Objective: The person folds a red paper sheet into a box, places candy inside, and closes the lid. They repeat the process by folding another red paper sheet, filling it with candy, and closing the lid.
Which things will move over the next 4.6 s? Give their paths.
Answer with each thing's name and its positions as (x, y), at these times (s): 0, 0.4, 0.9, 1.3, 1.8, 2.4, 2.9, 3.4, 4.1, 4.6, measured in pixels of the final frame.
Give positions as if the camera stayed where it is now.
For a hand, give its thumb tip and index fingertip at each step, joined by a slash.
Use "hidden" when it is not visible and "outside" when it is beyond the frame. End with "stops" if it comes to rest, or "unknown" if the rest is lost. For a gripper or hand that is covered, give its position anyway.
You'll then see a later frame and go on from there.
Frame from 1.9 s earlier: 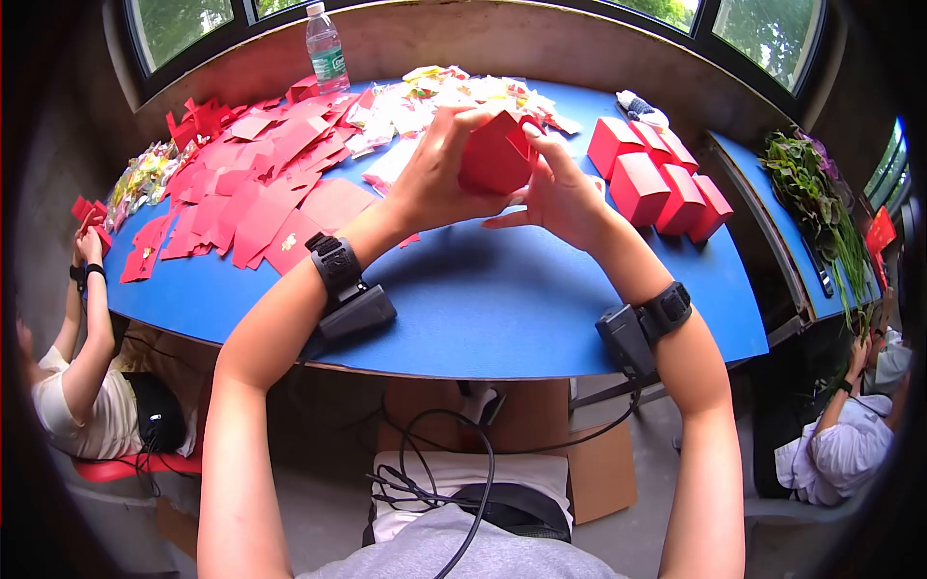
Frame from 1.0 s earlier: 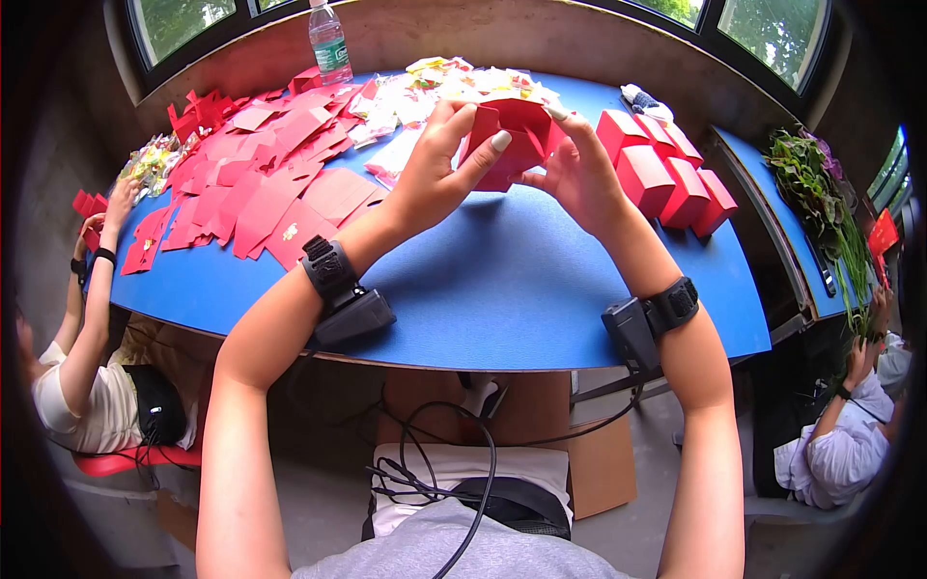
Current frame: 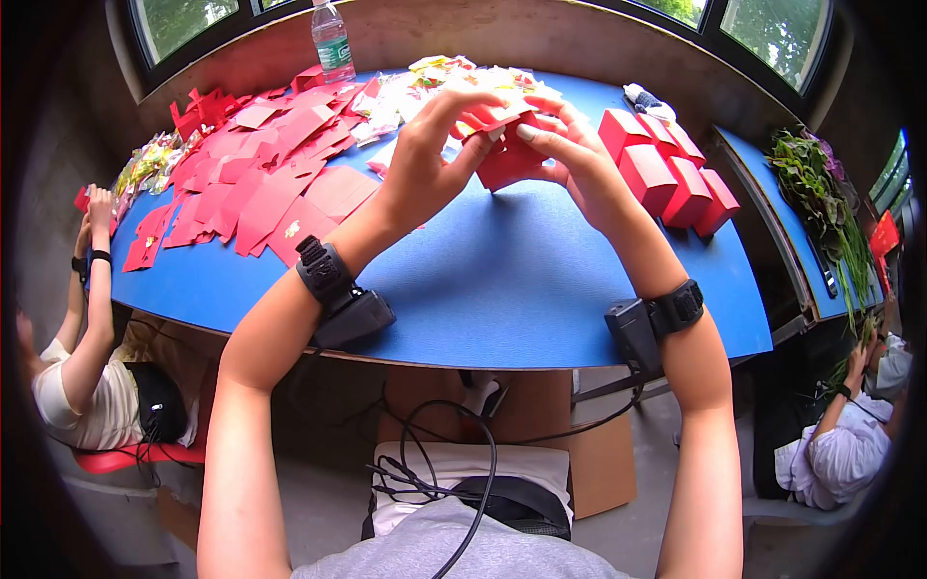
red paper box: (507, 143) (501, 145) (504, 145) (496, 150) (497, 152) (495, 153) (495, 150) (547, 148) (514, 168) (482, 185)
left hand: (495, 136)/(494, 95) (481, 136)/(491, 104) (488, 139)/(487, 101) (476, 132)/(475, 97) (483, 131)/(493, 106) (483, 154)/(489, 103) (495, 139)/(487, 99) (508, 169)/(515, 154) (516, 184)/(510, 137) (515, 194)/(499, 136)
right hand: (531, 129)/(526, 101) (493, 169)/(507, 97) (497, 181)/(521, 105) (496, 183)/(516, 116) (495, 179)/(523, 110) (494, 185)/(519, 115) (493, 184)/(517, 113) (573, 103)/(535, 116) (523, 140)/(511, 149) (510, 172)/(511, 156)

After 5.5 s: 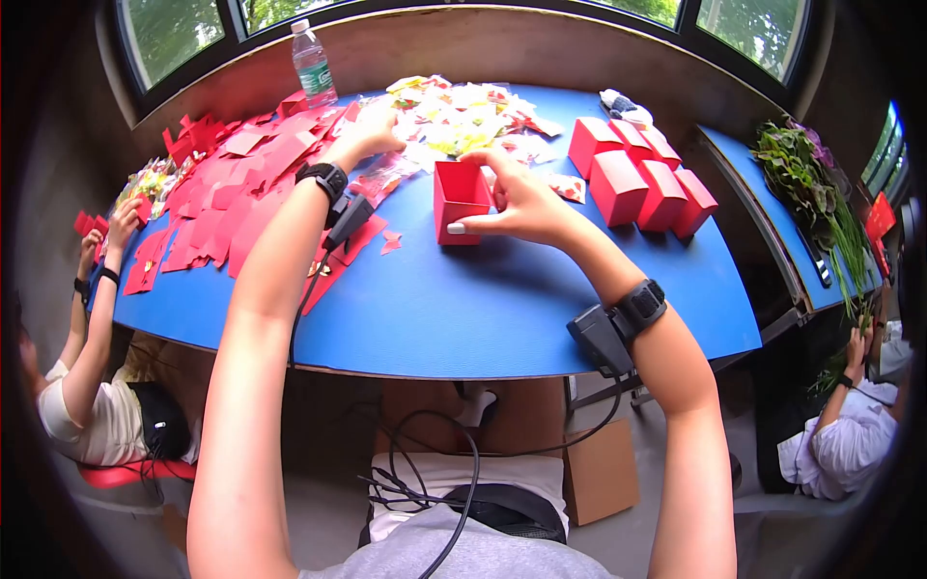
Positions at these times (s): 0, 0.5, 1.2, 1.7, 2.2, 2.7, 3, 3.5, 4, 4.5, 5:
red paper box: (461, 203) (460, 210) (456, 206) (457, 205) (454, 217) (451, 212) (459, 211) (460, 212) (454, 209) (449, 219) (447, 220)
wrapped candy: hidden (462, 180) (454, 197) (454, 197) hidden hidden hidden hidden hidden hidden hidden
wrapped candy: hidden hidden hidden (411, 119) (446, 197) (438, 208) hidden hidden hidden hidden hidden
wrapped candy: hidden hidden hidden hidden hidden hidden hidden (514, 132) (456, 98) (443, 185) (442, 189)
left hand: (400, 147)/(395, 119) (462, 167)/(458, 161) (414, 138)/(416, 118) (423, 141)/(428, 121) (434, 204)/(441, 203) (516, 144)/(528, 132) (516, 154)/(529, 149) (498, 152)/(534, 131) (452, 109)/(466, 84) (441, 179)/(442, 155) (443, 179)/(432, 164)
right hand: (460, 225)/(466, 158) (455, 227)/(463, 164) (456, 229)/(466, 161) (457, 228)/(464, 164) (457, 229)/(459, 169) (458, 232)/(456, 166) (461, 233)/(461, 167) (460, 231)/(465, 166) (460, 232)/(463, 159) (457, 239)/(457, 169) (450, 238)/(455, 177)

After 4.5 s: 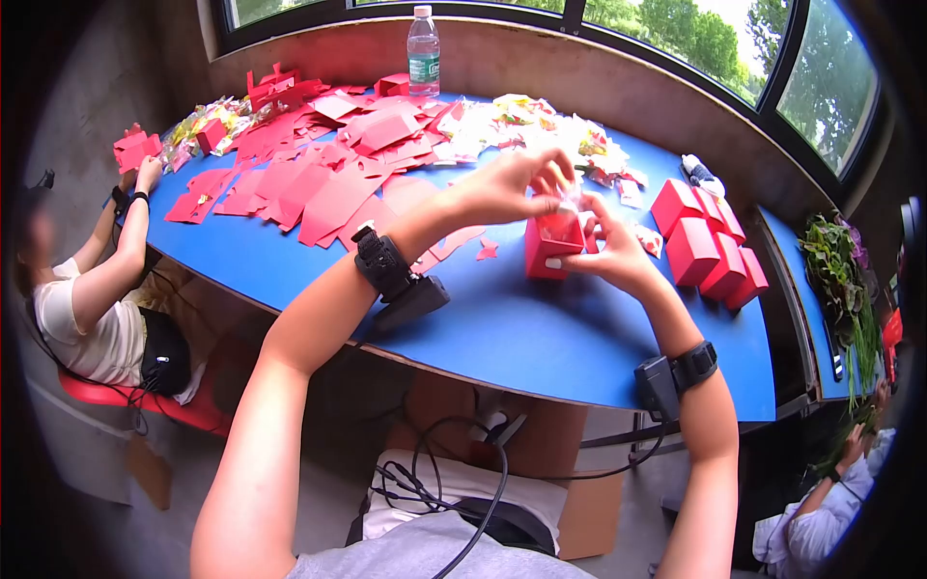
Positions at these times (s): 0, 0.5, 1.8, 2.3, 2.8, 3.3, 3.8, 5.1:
red paper box: (553, 243) (554, 244) (567, 221) (563, 216) (558, 226) (551, 228) (556, 226) (561, 229)
left hand: (561, 205)/(565, 183) (566, 207)/(555, 189) (558, 189)/(557, 176) (563, 204)/(548, 148) (568, 223)/(570, 214) (560, 203)/(568, 194) (558, 188)/(567, 178) (554, 233)/(584, 216)
right hand: (559, 264)/(569, 199) (555, 262)/(567, 207) (618, 200)/(616, 202) (585, 213)/(589, 190) (592, 212)/(575, 191) (577, 230)/(568, 193) (559, 245)/(570, 193) (562, 248)/(572, 191)

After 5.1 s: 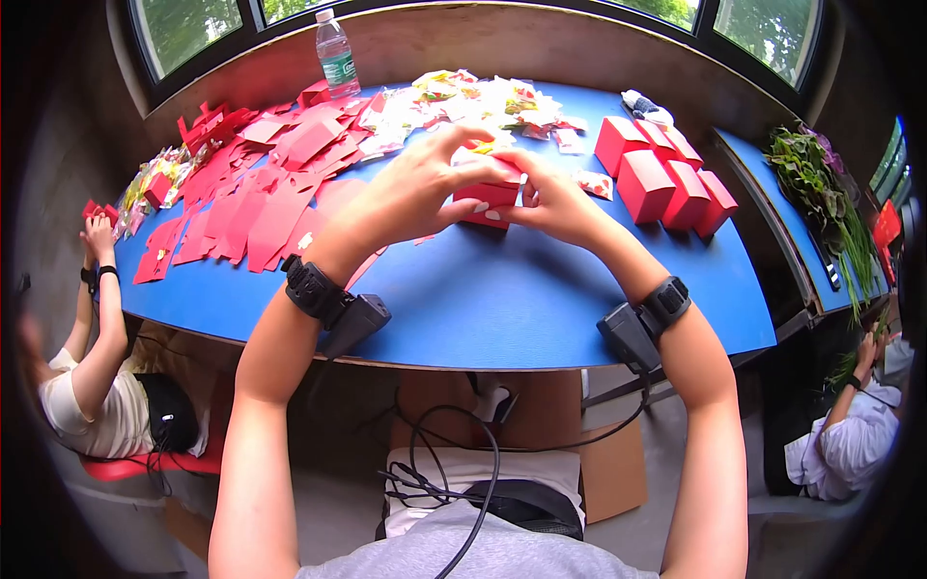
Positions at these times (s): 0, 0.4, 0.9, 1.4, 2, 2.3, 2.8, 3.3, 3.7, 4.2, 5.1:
red paper box: (487, 194) (486, 194) (486, 192) (527, 104) (592, 147) stops
red paper box blank: (262, 130) (262, 130) (262, 130) (262, 130) (262, 130) (262, 130) (264, 130) (267, 68) (353, 34) (539, 148) (509, 170)
left hand: (480, 200)/(506, 175) (469, 216)/(502, 191) (471, 204)/(481, 186) (515, 114)/(526, 65) (571, 136)/(606, 126) (500, 101)/(508, 74) (261, 132)/(244, 146) (250, 83)/(250, 94) (330, 58)/(327, 63) (495, 157)/(502, 155) (490, 162)/(498, 143)
right hand: (497, 213)/(495, 152) (498, 215)/(496, 155) (495, 220)/(498, 159) (506, 216)/(518, 177) (523, 218)/(541, 195) (506, 231)/(513, 207) (505, 227)/(505, 200) (495, 215)/(498, 180) (498, 187)/(511, 141) (575, 100)/(533, 113) (511, 173)/(588, 83)

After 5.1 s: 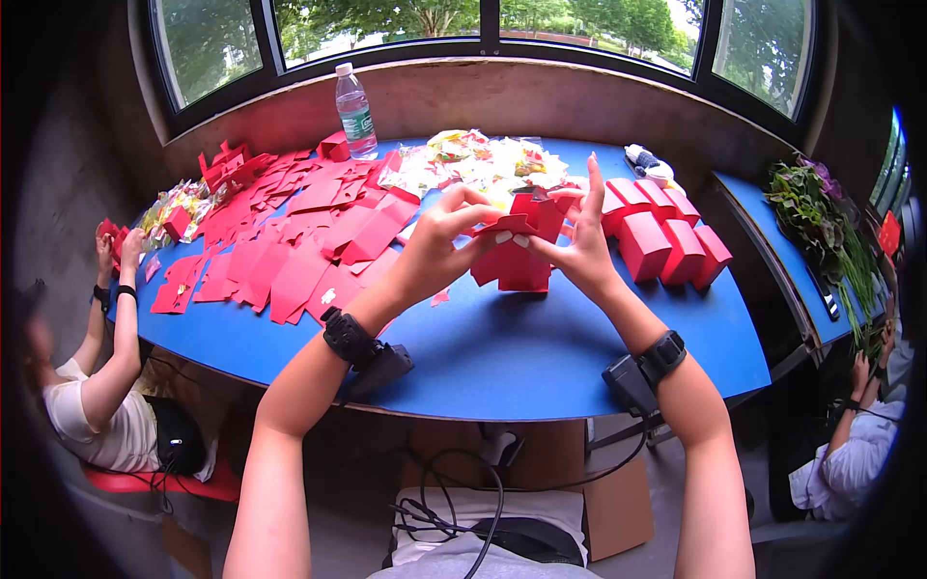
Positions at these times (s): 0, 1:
red paper box blank: (519, 243) (484, 268)
left hand: (501, 237)/(509, 219) (492, 231)/(491, 226)
right hand: (520, 244)/(591, 156) (511, 260)/(528, 208)

